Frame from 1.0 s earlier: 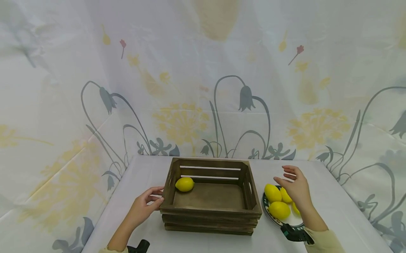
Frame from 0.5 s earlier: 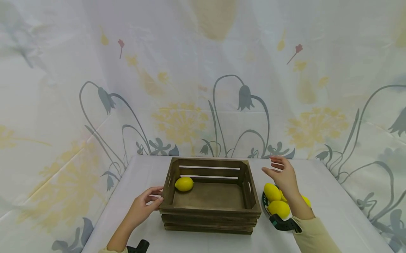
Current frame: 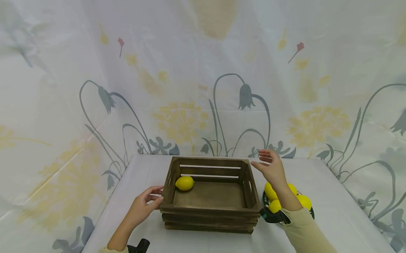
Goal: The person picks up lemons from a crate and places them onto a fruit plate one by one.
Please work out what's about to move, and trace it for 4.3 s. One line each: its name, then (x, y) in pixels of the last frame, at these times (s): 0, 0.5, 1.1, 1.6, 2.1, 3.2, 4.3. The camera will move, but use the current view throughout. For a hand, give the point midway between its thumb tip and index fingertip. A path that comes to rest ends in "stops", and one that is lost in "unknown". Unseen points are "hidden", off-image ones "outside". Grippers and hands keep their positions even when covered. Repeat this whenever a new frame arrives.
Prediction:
right hand: (256, 156) (244, 152) (227, 151) (215, 156) (203, 167) (190, 183) (188, 186)

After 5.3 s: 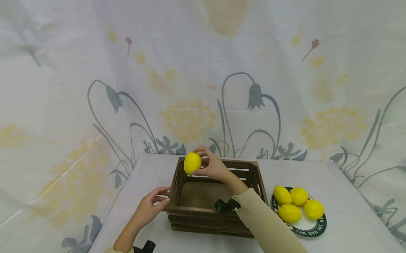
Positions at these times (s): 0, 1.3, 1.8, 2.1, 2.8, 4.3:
yellow lemon: (192, 163) (240, 167) (256, 171) (267, 174) (286, 191) (308, 222)
right hand: (194, 162) (243, 166) (259, 169) (269, 174) (288, 188) (308, 219)

